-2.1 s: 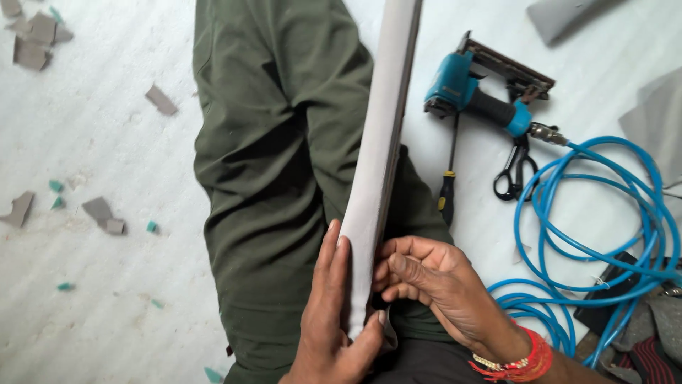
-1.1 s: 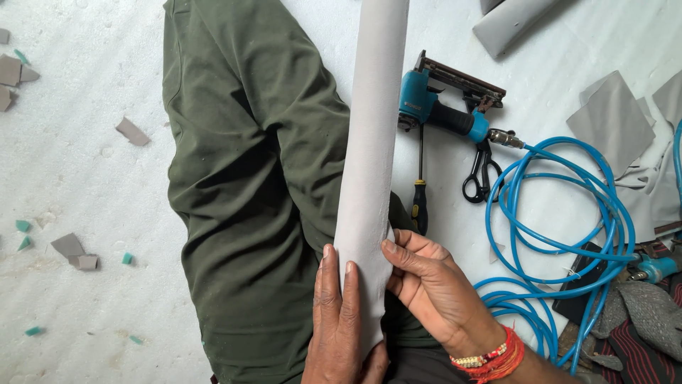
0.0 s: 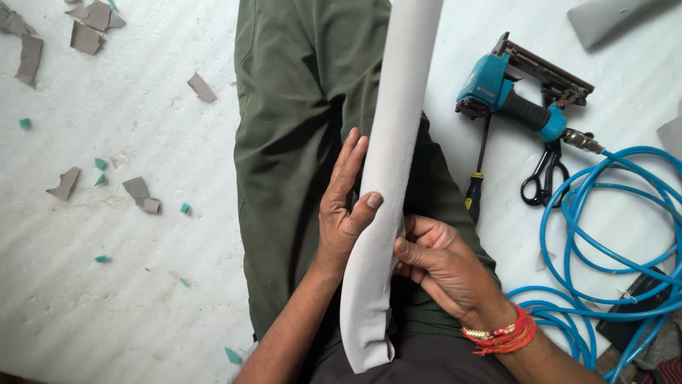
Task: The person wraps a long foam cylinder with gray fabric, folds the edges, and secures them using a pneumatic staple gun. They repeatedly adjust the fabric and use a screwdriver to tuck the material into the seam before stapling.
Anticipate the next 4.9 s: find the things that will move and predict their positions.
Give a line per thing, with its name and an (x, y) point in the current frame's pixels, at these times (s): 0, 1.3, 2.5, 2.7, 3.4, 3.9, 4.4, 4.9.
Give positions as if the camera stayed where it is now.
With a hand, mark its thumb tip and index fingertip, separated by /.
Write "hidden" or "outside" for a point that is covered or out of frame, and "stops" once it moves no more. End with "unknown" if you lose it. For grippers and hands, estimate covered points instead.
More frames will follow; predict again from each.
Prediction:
long board wrapped in gray fabric: (391, 165) (355, 164) (350, 165) (345, 171) (346, 160) (339, 148) (329, 163) (415, 168)
left hand: (380, 201)/(364, 144) (378, 256)/(329, 183) (368, 229)/(322, 163) (375, 250)/(320, 181) (354, 94)/(311, 50) (377, 195)/(347, 130) (359, 240)/(315, 184) (375, 257)/(373, 192)
right hand: (396, 241)/(385, 237) (389, 207)/(372, 215) (376, 212)/(360, 218) (376, 212)/(360, 219) (372, 196)/(357, 210) (376, 203)/(359, 196) (353, 209)/(348, 218) (503, 136)/(531, 105)

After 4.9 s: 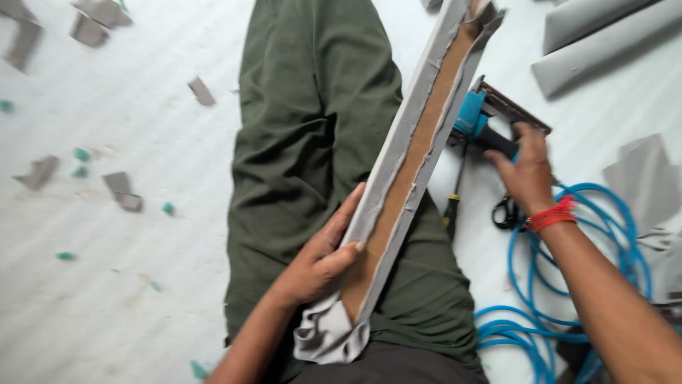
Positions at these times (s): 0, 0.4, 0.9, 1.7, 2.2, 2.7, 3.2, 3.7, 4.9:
long board wrapped in gray fabric: (409, 165) (412, 163) (416, 160) (411, 164) (407, 167) (411, 161) (367, 117) (353, 129) (389, 127)
teal pneumatic staple gun: (493, 126) (511, 117) (473, 293) (482, 281) (522, 187) (516, 135) stops
left hand: (362, 248)/(365, 186) (361, 251)/(368, 179) (364, 261)/(372, 178) (362, 266)/(368, 184) (360, 270)/(356, 195) (339, 266)/(345, 216) (360, 229)/(337, 168) (317, 213)/(356, 198) (444, 315)/(375, 201)
right hand: (493, 152)/(522, 125) (514, 143)/(537, 90) (479, 329)/(492, 281) (492, 320)/(509, 289) (518, 219)/(546, 171) (418, 220)/(430, 188) (376, 236)/(378, 226) (378, 307)/(372, 301) (427, 212)/(406, 228)

